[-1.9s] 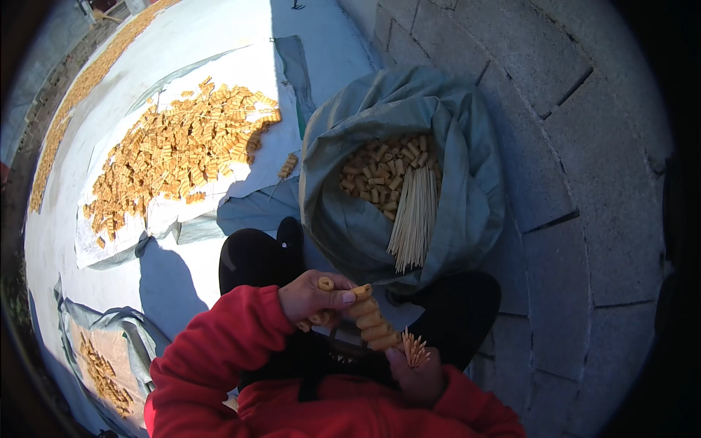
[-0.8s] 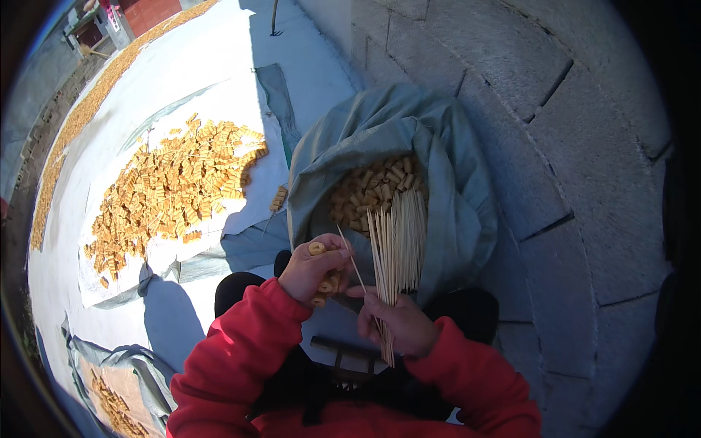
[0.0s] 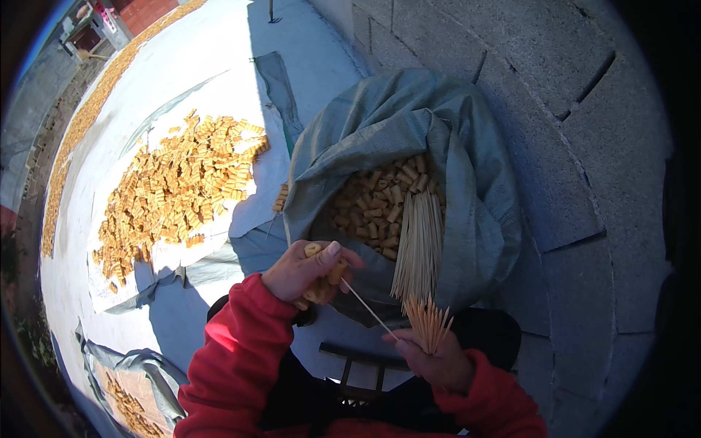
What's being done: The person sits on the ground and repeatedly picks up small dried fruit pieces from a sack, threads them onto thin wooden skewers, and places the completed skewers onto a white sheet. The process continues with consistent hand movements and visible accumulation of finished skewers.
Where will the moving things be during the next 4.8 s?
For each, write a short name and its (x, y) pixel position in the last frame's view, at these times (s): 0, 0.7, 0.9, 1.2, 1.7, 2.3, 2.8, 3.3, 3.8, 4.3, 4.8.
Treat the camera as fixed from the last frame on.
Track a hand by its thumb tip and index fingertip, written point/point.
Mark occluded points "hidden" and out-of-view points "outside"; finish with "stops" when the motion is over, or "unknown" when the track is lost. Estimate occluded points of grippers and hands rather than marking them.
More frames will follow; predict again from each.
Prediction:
bundle of wooden skewers: (428, 328) (448, 307) (447, 307) (444, 313) (433, 329) (422, 330) (444, 315) (446, 305) (419, 331) (419, 329) (425, 329)
thin wooden skewer: (370, 310) (384, 300) (384, 298) (389, 305) (370, 304) (366, 309) (385, 302) (393, 280) (365, 305) (370, 304) (380, 295)
handful of tan tube pieces: (325, 285) (319, 295) (326, 295) (335, 301) (326, 295) (319, 307) (313, 317) (321, 302) (329, 287) (341, 294) (339, 301)
tan tube piece: (337, 270) (359, 258) (361, 256) (372, 269) (390, 332) (388, 335) (401, 325) (406, 310) (387, 332) (390, 330) (396, 322)
tan tube piece: (313, 251) (314, 260) (313, 258) (326, 265) (320, 259) (336, 275) (356, 272) (397, 295) (375, 320) (378, 318) (386, 310)
tan tube piece: hidden hidden hidden hidden hidden hidden hidden hidden (332, 263) (345, 265) (362, 261)
left hand: (336, 243)/(355, 266) (342, 259)/(355, 258) (345, 259)/(359, 258) (362, 274)/(373, 275) (353, 265)/(339, 271) (359, 294)/(340, 285) (359, 291)/(365, 275) (381, 285)/(389, 299) (327, 241)/(344, 257) (339, 248)/(353, 260) (349, 256)/(358, 270)
right hand: (400, 346)/(388, 339) (408, 334)/(394, 334) (408, 334)/(395, 334) (406, 335)/(396, 330) (402, 344)/(392, 337) (401, 347)/(384, 339) (410, 340)/(399, 338) (411, 329)/(402, 329) (397, 348)/(386, 336) (400, 344)/(391, 338) (402, 338)/(404, 346)

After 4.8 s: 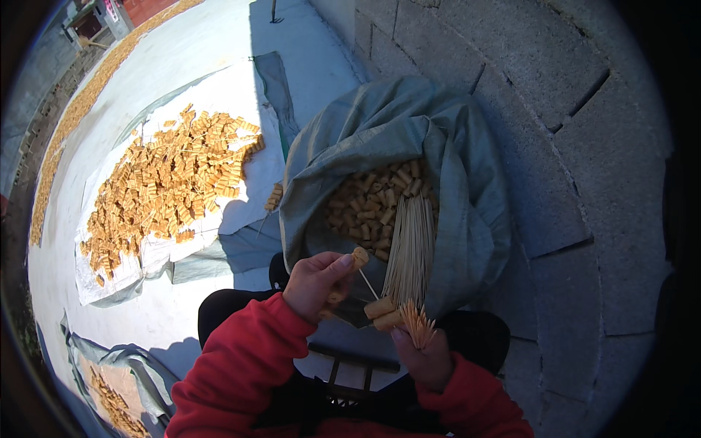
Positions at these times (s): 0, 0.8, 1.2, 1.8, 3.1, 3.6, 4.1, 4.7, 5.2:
bundle of wooden skewers: (417, 327) (403, 336) (403, 332) (420, 325) (397, 343) (440, 314) (433, 319) (414, 292) (378, 304)
thin wooden skewer: (373, 293) (356, 305) (359, 300) (377, 296) (349, 319) (376, 297) (377, 297) hidden hidden
tan tube piece: (389, 320) (376, 333) (377, 329) (389, 320) (369, 342) (392, 324) (390, 323) hidden hidden
tan tube piece: (379, 308) (366, 322) (368, 317) (381, 308) (359, 332) (384, 313) (383, 311) hidden hidden
tan tube piece: (357, 258) (359, 308) (362, 303) (377, 294) (351, 321) (377, 299) (377, 298) hidden hidden
tan tube piece: hidden (328, 263) (337, 262) (362, 262) (340, 310) (369, 285) (369, 284) hidden hidden
tan tube piece: hidden hidden hidden hidden (319, 292) (334, 238) (362, 270) hidden hidden
left hand: (344, 253)/(353, 268) (313, 235)/(337, 246) (323, 244)/(340, 254) (349, 259)/(359, 268) (320, 242)/(339, 248) (320, 243)/(333, 242) (348, 269)/(356, 270) (120, 228)/(134, 223) (354, 304)/(366, 303)
right hand: (394, 336)/(396, 344) (385, 347)/(385, 350) (386, 344)/(389, 348) (395, 333)/(390, 337) (379, 354)/(377, 349) (399, 336)/(388, 337) (398, 333)/(390, 339) (391, 319)/(382, 318) (370, 333)/(348, 334)

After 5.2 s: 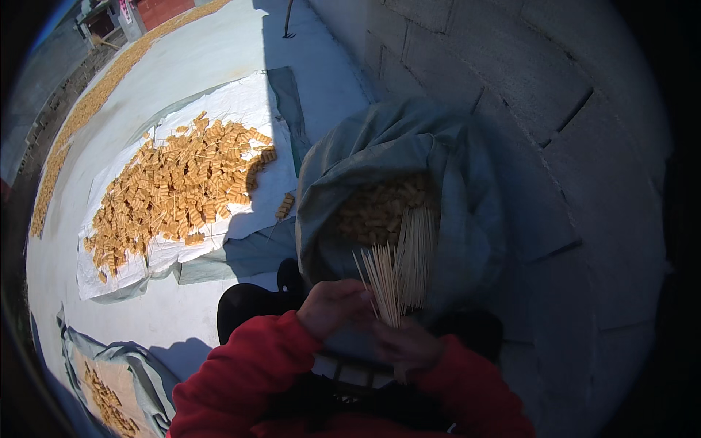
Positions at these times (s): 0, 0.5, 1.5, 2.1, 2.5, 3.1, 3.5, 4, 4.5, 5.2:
bundle of wooden skewers: (386, 298) (462, 281) (437, 291) (447, 270) (442, 267) (427, 313) (422, 319) (422, 322) (430, 318) (431, 305)
thin wooden skewer: (365, 285) (424, 280) (398, 274) (415, 259) (416, 253) (374, 293) (371, 298) (377, 296) (378, 295) (380, 284)
handful of tan tube pieces: hidden hidden hidden (349, 220) (352, 241) (318, 277) (318, 276) (332, 291) (331, 288) (351, 320)
tan tube piece: hidden hidden hidden hidden hidden (345, 243) (347, 258) (362, 257) (357, 251) (391, 308)
left hand: (365, 296)/(375, 297) (379, 223)/(368, 209) (349, 203)/(354, 196) (340, 204)/(347, 206) (356, 216)/(358, 212) (342, 253)/(353, 241) (351, 264)/(355, 258) (355, 250)/(362, 257) (349, 252)/(352, 254) (391, 298)/(382, 308)
right hand: (378, 323)/(358, 326) (423, 303)/(406, 305) (405, 310)/(391, 315) (420, 284)/(407, 282) (417, 282)/(405, 279) (398, 329)/(386, 324) (395, 334)/(385, 327) (393, 333)/(385, 328) (397, 334)/(386, 331) (397, 323)/(385, 321)

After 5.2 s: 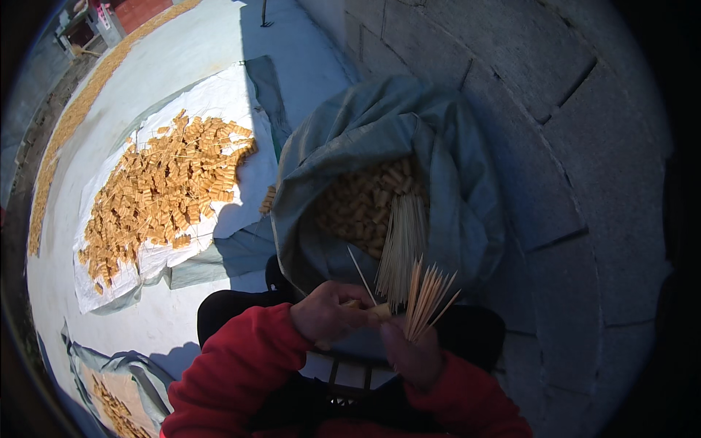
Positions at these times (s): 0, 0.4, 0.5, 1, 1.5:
bundle of wooden skewers: (424, 307) (404, 323) (406, 320) (423, 320) (421, 319)
thin wooden skewer: (366, 285) (347, 300) (353, 298) stops
handful of tan tube pieces: (334, 328) (320, 296) (325, 294) (314, 300) (326, 288)
tan tube piece: (378, 313) (367, 329) (370, 325) (380, 325) (378, 327)
tan tube piece: hidden (327, 259) (331, 257) (340, 260) (367, 312)
left hand: (377, 304)/(369, 312) (307, 235)/(335, 266) (313, 238)/(338, 267) (333, 257)/(339, 283) (319, 241)/(342, 281)
right hand: (387, 328)/(374, 326) (380, 342)/(367, 337) (382, 341)/(368, 336) (390, 340)/(375, 332) (390, 340)/(382, 339)

